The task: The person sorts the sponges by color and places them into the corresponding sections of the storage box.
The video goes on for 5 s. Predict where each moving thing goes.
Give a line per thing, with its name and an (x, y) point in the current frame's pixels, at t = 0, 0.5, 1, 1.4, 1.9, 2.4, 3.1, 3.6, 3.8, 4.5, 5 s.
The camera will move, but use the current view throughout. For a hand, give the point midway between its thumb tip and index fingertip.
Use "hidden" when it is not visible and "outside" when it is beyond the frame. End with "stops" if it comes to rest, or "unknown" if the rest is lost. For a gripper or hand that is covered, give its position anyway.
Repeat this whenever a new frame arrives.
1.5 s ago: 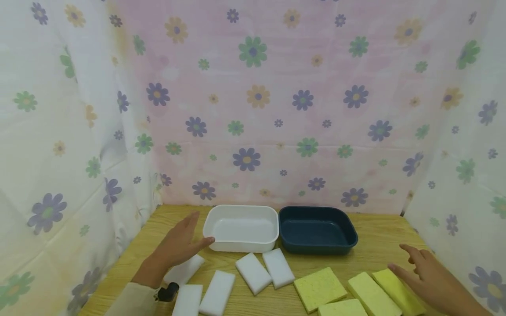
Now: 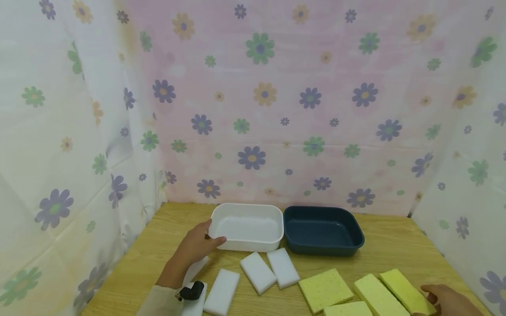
thin yellow sponge: (402, 284) (397, 273) (375, 260) (360, 252) (342, 242) (319, 239) (291, 226) (274, 221) (268, 221) (248, 222) (239, 229)

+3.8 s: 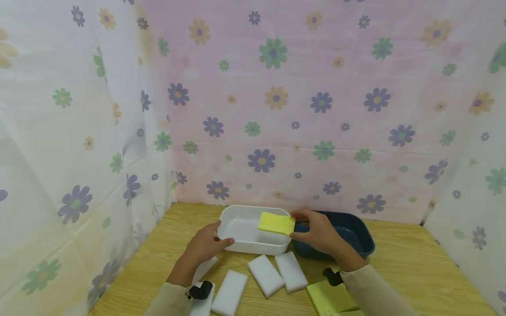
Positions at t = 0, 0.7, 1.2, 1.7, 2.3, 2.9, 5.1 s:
thin yellow sponge: (277, 224) (257, 224) (247, 231) (242, 232) (245, 236) stops
right hand: (285, 224) (263, 223) (252, 228) (244, 228) (247, 223) (269, 226) (382, 289)

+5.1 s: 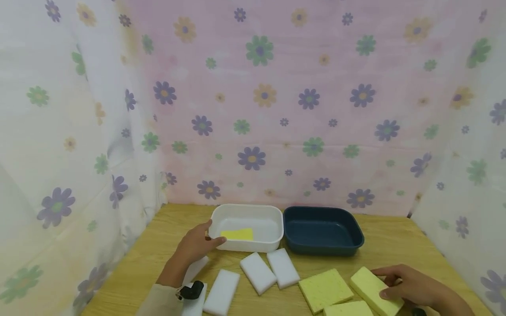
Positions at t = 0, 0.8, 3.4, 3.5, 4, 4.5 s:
thick yellow sponge: (376, 291) hidden (367, 267) (366, 264) (354, 252) (337, 237)

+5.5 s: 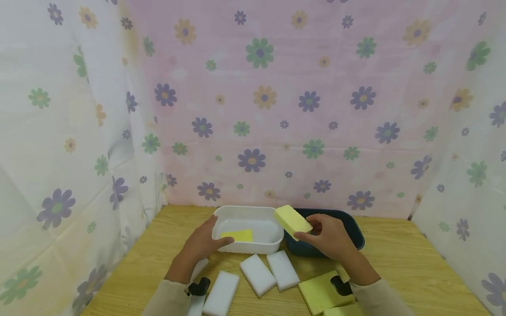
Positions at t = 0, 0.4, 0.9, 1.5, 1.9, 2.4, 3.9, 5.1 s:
thick yellow sponge: (293, 222) (283, 218) (271, 220) (266, 225) (262, 233) stops
right hand: (294, 227) (281, 224) (268, 226) (261, 228) (262, 230) (267, 228) (320, 259) (332, 285)

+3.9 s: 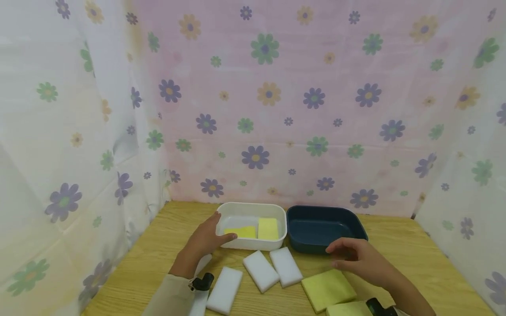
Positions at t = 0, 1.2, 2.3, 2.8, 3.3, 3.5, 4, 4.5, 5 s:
wide yellow sponge: (328, 290) (330, 290) (327, 291) (327, 291) (326, 291) (326, 290) (325, 286) (328, 283) (319, 279)
right hand: (324, 256) (335, 282) (340, 284) (340, 283) (340, 282) (340, 281) (341, 280) (343, 277) (334, 270)

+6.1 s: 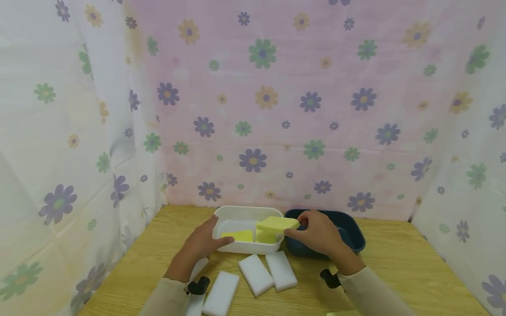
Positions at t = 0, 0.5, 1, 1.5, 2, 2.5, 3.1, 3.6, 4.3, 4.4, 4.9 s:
wide yellow sponge: (277, 226) (270, 224) (268, 228) stops
right hand: (285, 227) (274, 228) (270, 237) (269, 240) (271, 239) (274, 238) (286, 242) (304, 254) (342, 275) (346, 277) (362, 299)

